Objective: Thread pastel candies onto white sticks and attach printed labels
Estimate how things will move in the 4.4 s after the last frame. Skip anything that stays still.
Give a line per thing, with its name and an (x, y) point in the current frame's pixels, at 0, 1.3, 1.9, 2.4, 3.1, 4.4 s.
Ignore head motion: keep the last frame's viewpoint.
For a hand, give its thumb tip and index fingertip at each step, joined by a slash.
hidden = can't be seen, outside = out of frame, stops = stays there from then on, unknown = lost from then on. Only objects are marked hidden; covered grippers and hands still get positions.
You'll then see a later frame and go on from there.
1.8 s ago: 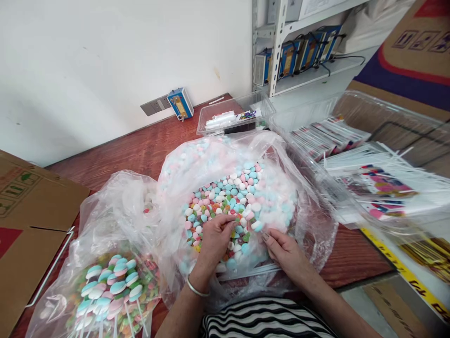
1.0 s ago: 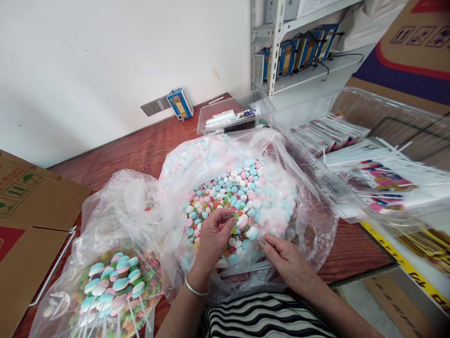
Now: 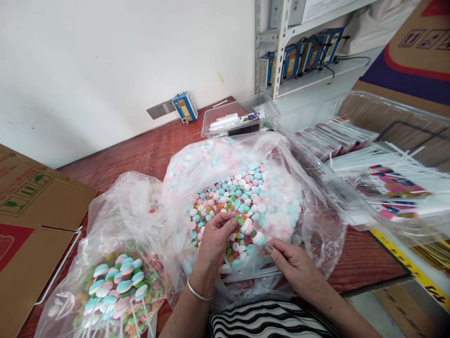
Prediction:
white stick with pastel candies: (252, 231) (253, 231) (250, 227) (249, 223) (266, 212) (272, 196)
left hand: (238, 219)/(235, 217) (242, 222)/(239, 221) (237, 210)/(247, 212) (236, 206)/(248, 210) (244, 177)/(249, 175) (268, 218)/(262, 208)
right hand: (268, 248)/(271, 263) (268, 247)/(270, 262) (264, 245)/(261, 255) (259, 236)/(248, 236) (277, 226)/(278, 237) (269, 214)/(264, 213)

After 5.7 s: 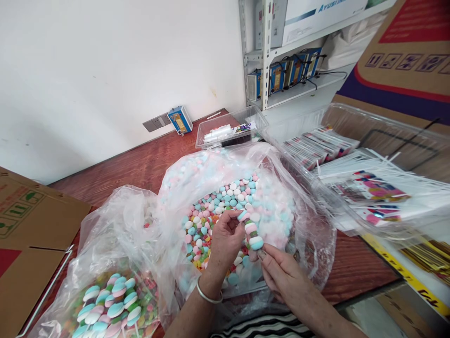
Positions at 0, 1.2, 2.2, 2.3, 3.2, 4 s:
white stick with pastel candies: (252, 233) (224, 246) (77, 308) (73, 315) (80, 303) (80, 303)
white stick with pastel candies: hidden hidden hidden hidden (248, 267) (303, 269)
left hand: (248, 221)/(244, 216) (216, 218)/(228, 218) (96, 291)/(88, 287) (85, 300)/(77, 290) (236, 261)/(240, 257) (244, 265)/(258, 252)
right hand: (257, 252)/(255, 262) (253, 261)/(243, 250) (264, 281)/(263, 287) (264, 280)/(263, 289) (268, 275)/(256, 272) (286, 240)/(276, 230)

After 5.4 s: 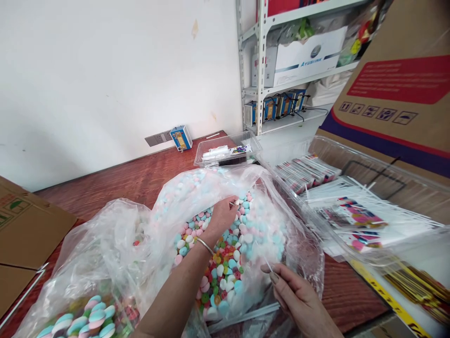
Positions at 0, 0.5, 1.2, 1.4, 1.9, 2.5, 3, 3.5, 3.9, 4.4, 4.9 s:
white stick with pastel candies: (271, 270) (277, 243) (269, 232) (270, 232) (270, 240) (259, 237) (247, 251) (249, 251) (249, 251) (236, 263) (231, 259)
blue and white marshmallow: hidden hidden hidden hidden (251, 236) (237, 234) (232, 230) (237, 235) (242, 240) (234, 259) (233, 260)
left hand: (237, 204)/(240, 200) (261, 232)/(268, 226) (245, 220)/(240, 217) (245, 220)/(245, 215) (251, 236)/(255, 230) (240, 236)/(241, 229) (233, 234)/(232, 225) (238, 240)/(239, 231) (242, 249)/(243, 236) (233, 265)/(237, 252) (193, 235)/(200, 236)
right hand: (271, 274)/(260, 269) (275, 244)/(265, 238) (269, 232)/(260, 232) (272, 234)/(263, 231) (257, 239)/(251, 235) (261, 243)/(247, 234) (253, 264)/(241, 252) (252, 260)/(247, 272) (252, 259)/(253, 275) (246, 274)/(247, 287) (242, 272)/(240, 282)

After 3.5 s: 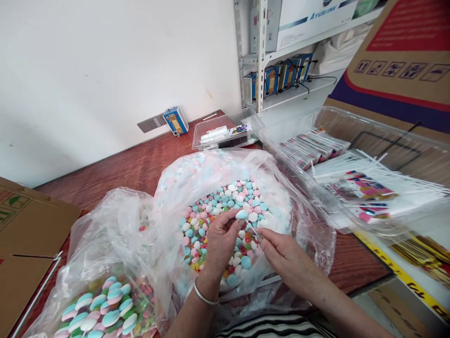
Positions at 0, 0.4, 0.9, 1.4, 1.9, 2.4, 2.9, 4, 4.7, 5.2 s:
white stick with pastel candies: (255, 230) (255, 230) (242, 241) (237, 238) (229, 237) (230, 241) (232, 238) (233, 235) (268, 218) (265, 221)
blue and white marshmallow: (242, 215) (248, 220) (240, 237) (239, 238) (230, 238) (231, 240) (232, 238) (233, 236) (271, 221) (267, 223)
left hand: (243, 220)/(244, 212) (247, 228)/(248, 216) (239, 244)/(242, 231) (198, 218)/(205, 218) (212, 224)/(211, 226) (215, 233)/(216, 229) (189, 218)/(192, 220) (224, 231)/(224, 232) (240, 205)/(245, 196) (240, 200)/(242, 198)
right hand: (259, 238)/(254, 249) (258, 237)/(259, 251) (252, 251)/(254, 262) (248, 249)/(247, 258) (239, 247)/(242, 259) (240, 249)/(244, 261) (242, 249)/(248, 261) (243, 247)/(247, 259) (277, 234)/(277, 245) (275, 236)/(273, 246)

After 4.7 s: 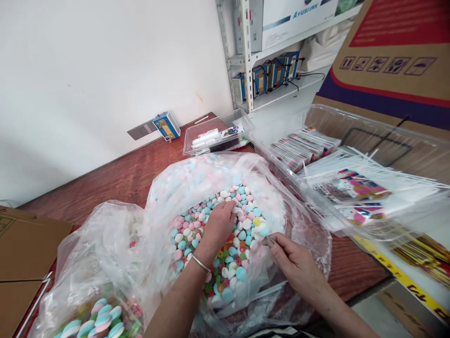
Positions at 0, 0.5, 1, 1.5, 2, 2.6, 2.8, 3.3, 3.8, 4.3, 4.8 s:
white stick with pastel candies: (261, 226) (258, 229) (257, 229) (243, 237) (246, 241) (244, 238) (243, 239) (242, 239) (244, 234) stops
blue and white marshmallow: (264, 229) (260, 232) (259, 232) (246, 240) (249, 245) (247, 241) (244, 242) (244, 241) (248, 236) stops
blue and white marshmallow: hidden hidden (233, 207) (228, 217) (231, 222) (234, 224) (235, 225) (237, 232) (239, 226) stops
left hand: (233, 213)/(238, 203) (233, 207)/(235, 205) (233, 211)/(237, 204) (230, 219)/(227, 217) (232, 226)/(232, 217) (235, 230)/(236, 220) (235, 232)/(236, 222) (236, 238)/(241, 229) (204, 237)/(209, 230) (216, 233)/(223, 232) (214, 230)/(221, 229)
right hand: (271, 243)/(271, 255) (269, 245)/(267, 256) (268, 245)/(266, 256) (255, 252)/(257, 267) (256, 250)/(251, 265) (252, 249)/(249, 262) (248, 249)/(247, 262) (245, 247)/(249, 260) (256, 249)/(254, 257) (258, 252)/(258, 261) (260, 250)/(263, 262)

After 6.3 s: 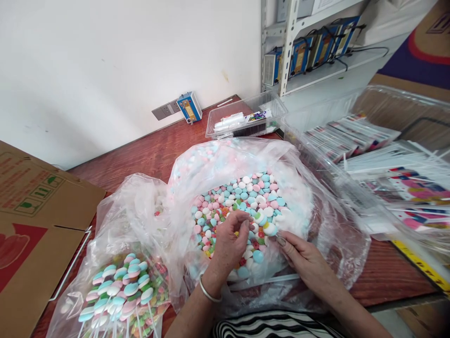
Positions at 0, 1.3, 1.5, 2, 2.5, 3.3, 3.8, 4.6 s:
white stick with pastel candies: (265, 224) (257, 225) (257, 225) (255, 225) (267, 213) (280, 210) (278, 211) (277, 197)
blue and white marshmallow: (270, 229) (263, 229) (261, 229) (259, 231) (271, 217) (285, 215) (282, 216) (281, 204)
blue and white marshmallow: (260, 219) (253, 220) (252, 220) (251, 219) (263, 207) (276, 205) (274, 206) (273, 190)
left hand: (246, 222)/(249, 218) (247, 215)/(245, 216) (244, 210)/(243, 211) (244, 207)/(254, 212) (241, 192)/(251, 190) (260, 193)/(259, 195) (248, 180)/(247, 188) (275, 219)/(269, 212)
right hand: (278, 238)/(273, 246) (275, 244)/(274, 253) (272, 246)/(272, 255) (273, 244)/(266, 248) (281, 231)/(278, 241) (295, 228)/(292, 238) (293, 229)/(290, 240) (280, 221)/(278, 220)

